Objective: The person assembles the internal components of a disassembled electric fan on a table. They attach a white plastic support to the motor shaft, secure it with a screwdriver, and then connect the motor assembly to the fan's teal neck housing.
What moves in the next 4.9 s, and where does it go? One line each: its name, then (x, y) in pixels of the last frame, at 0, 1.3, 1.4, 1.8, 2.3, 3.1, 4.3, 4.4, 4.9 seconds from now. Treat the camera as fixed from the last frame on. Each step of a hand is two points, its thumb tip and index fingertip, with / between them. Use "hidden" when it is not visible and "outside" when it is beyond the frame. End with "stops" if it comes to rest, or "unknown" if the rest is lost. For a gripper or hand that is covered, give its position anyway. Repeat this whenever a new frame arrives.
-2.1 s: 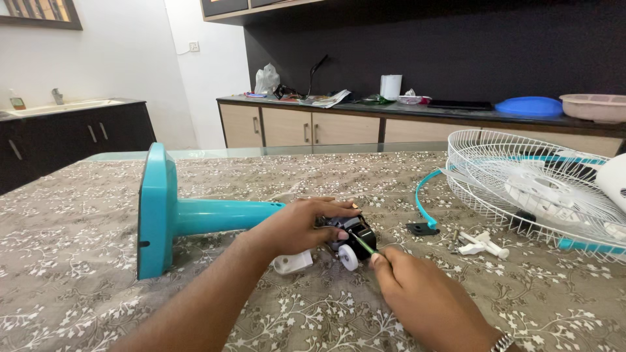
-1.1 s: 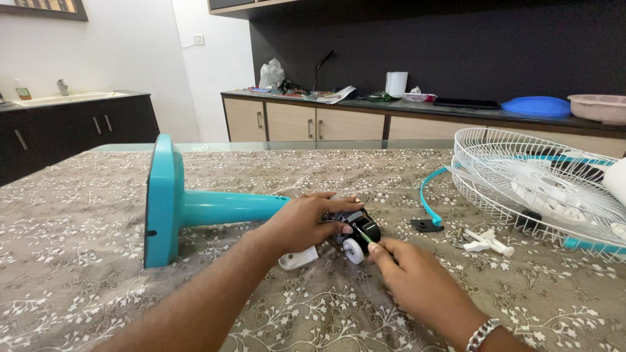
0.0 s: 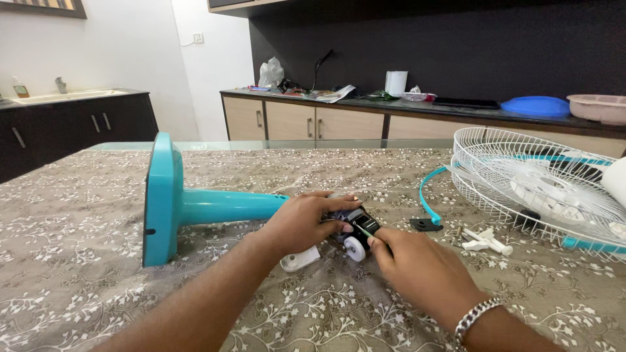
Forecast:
fan motor assembly: (358, 227) (352, 224) (351, 225) (338, 221) (330, 221) (324, 218) (316, 214) (316, 213) (322, 212)
green screwdriver: (372, 237) (459, 253) (454, 263) (471, 281) stops
black plastic cover plate: (425, 225) (425, 225) (425, 225) (425, 225) (422, 223) (419, 220) (305, 223) (306, 226) (300, 221)
left hand: (350, 231)/(359, 203) (375, 255)/(347, 200) (370, 257)/(350, 202) (331, 267)/(339, 205) (320, 257)/(289, 200) (312, 246)/(306, 201) (296, 236)/(295, 224) (298, 239)/(294, 229) (294, 232)/(286, 220)
right hand: (381, 247)/(389, 261) (449, 260)/(461, 255) (452, 271)/(466, 271) (444, 260)/(463, 264) (356, 247)/(371, 192) (427, 228)/(412, 215) (317, 224)/(314, 211) (320, 226)/(318, 213) (316, 245)/(311, 232)

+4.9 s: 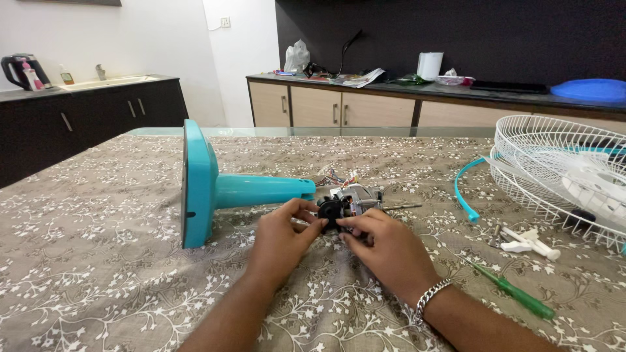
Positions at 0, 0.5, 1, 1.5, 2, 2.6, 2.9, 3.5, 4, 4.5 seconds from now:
long metal screw: hidden hidden hidden hidden hidden hidden hidden (391, 224) (451, 230) (451, 230)
left hand: (323, 223)/(315, 211) (322, 218)/(320, 193) (329, 226)/(323, 192) (343, 223)/(334, 201) (340, 224)/(329, 198) (338, 223)/(333, 200) (338, 230)/(336, 199) (340, 249)/(342, 202) (339, 223)/(331, 198) (341, 220)/(332, 195)
right hand: (346, 238)/(340, 224) (338, 253)/(331, 218) (341, 246)/(337, 219) (448, 184)/(455, 187) (494, 225)/(503, 224) (489, 231)/(490, 223) (478, 216)/(479, 215) (392, 212)/(385, 211) (441, 218)/(444, 215) (505, 203)/(516, 208)

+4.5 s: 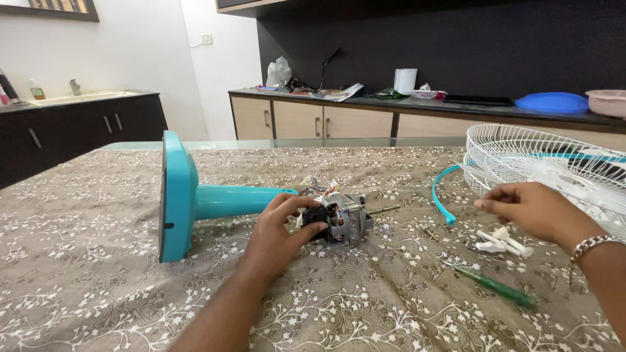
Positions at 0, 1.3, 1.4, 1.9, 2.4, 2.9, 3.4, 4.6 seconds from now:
black plastic cover plate: (315, 219) (315, 225) (314, 224) (298, 199) (302, 207) (353, 288) (357, 291) (357, 291)
white plastic shaft: (491, 246) (491, 246) (491, 246) (491, 246) (491, 246) (491, 246) (498, 234) (488, 197)
white cylindrical knob: (519, 248) (519, 248) (519, 248) (519, 248) (519, 248) (519, 248) hidden (491, 210)
left hand: (324, 229)/(315, 205) (323, 231)/(318, 215) (320, 227)/(314, 215) (286, 198)/(287, 185) (292, 203)/(294, 191) (353, 269)/(351, 243) (312, 210)/(310, 220) (302, 191)/(308, 211)
right hand: (478, 208)/(488, 212) (487, 254)/(498, 257) (483, 242)/(496, 245) (492, 206)/(495, 209) (472, 229)/(473, 222) (511, 225)/(523, 228) (491, 244)/(487, 231) (477, 181)/(465, 189)

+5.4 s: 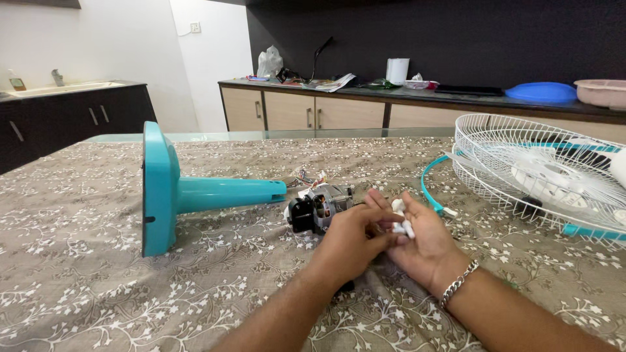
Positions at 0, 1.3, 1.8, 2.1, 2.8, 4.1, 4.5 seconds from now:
white plastic shaft: (401, 228) (381, 202) (368, 195) (323, 169) (303, 169) (366, 194) (367, 198)
white plastic gear: (398, 205) (401, 197) (323, 331) (323, 331) hidden (390, 190) (391, 189)
white cylindrical knob: (408, 230) hidden (359, 235) stops
left hand: (398, 242)/(398, 219) (374, 217)/(368, 202) (363, 207)/(355, 201) (323, 181)/(313, 183) (303, 179)/(294, 181) (354, 203)/(346, 196) (360, 204)/(342, 194)
right hand: (407, 191)/(370, 196) (412, 188)/(399, 184) (387, 189)/(391, 197) (311, 337)/(306, 324) outside (405, 189)/(392, 184) (403, 192)/(394, 187)

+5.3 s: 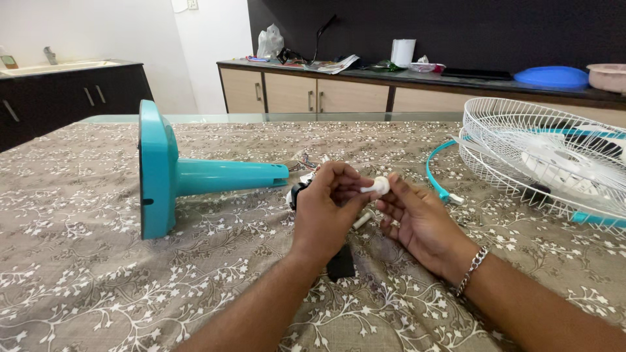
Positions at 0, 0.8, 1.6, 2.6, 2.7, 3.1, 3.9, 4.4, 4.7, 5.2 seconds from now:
white plastic shaft: (369, 189) (354, 159) (368, 183) (377, 180) (378, 180) (378, 179) (379, 184) (374, 185) (370, 186) (347, 166)
white plastic gear: (381, 185) (407, 168) (382, 180) (385, 173) (385, 173) (402, 170) (394, 176) (388, 176) stops
left hand: (369, 194)/(357, 175) (356, 172)/(357, 157) (362, 189)/(367, 173) (371, 189)/(351, 164) (371, 189)/(352, 165) (365, 188)/(347, 167) (373, 191)/(353, 172) (371, 193)/(351, 174) (370, 192)/(355, 171) (349, 164)/(349, 156)
right hand: (398, 177)/(382, 190) (418, 162)/(403, 173) (383, 196)/(387, 169) (387, 181)/(398, 165) (387, 181)/(396, 158) (408, 171)/(401, 161) (411, 171)/(386, 179) (401, 171)/(384, 187) (398, 174)/(386, 183) (394, 176)/(382, 173)

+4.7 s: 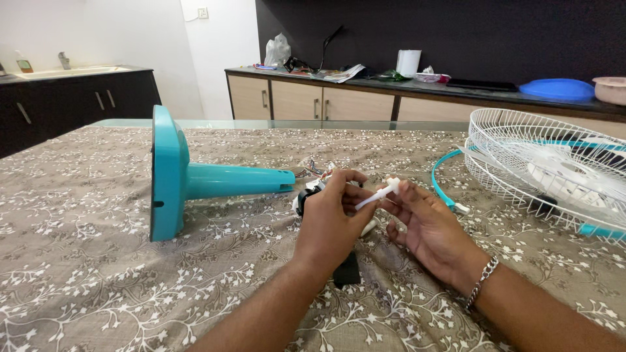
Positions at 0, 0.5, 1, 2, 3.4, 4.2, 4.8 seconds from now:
fan motor assembly: (311, 198) (311, 198) (311, 198) (311, 198) (336, 200) (342, 201) (343, 200)
white plastic shaft: (378, 196) (354, 175) (362, 196) (374, 190) (353, 204) (336, 211) (334, 211)
white plastic gear: (394, 185) (394, 183) (386, 188) (380, 187) (359, 206) (342, 212) (339, 212)
left hand: (377, 202)/(363, 180) (356, 173)/(356, 165) (375, 196)/(367, 182) (372, 198)/(368, 175) (328, 230)/(317, 198) (314, 220)/(318, 206) (313, 219)/(318, 207)
right hand: (405, 184)/(393, 193) (401, 186)/(389, 183) (385, 198)/(385, 181) (384, 201)/(379, 180) (366, 219)/(358, 200) (356, 225)/(354, 215) (354, 227)/(352, 215)

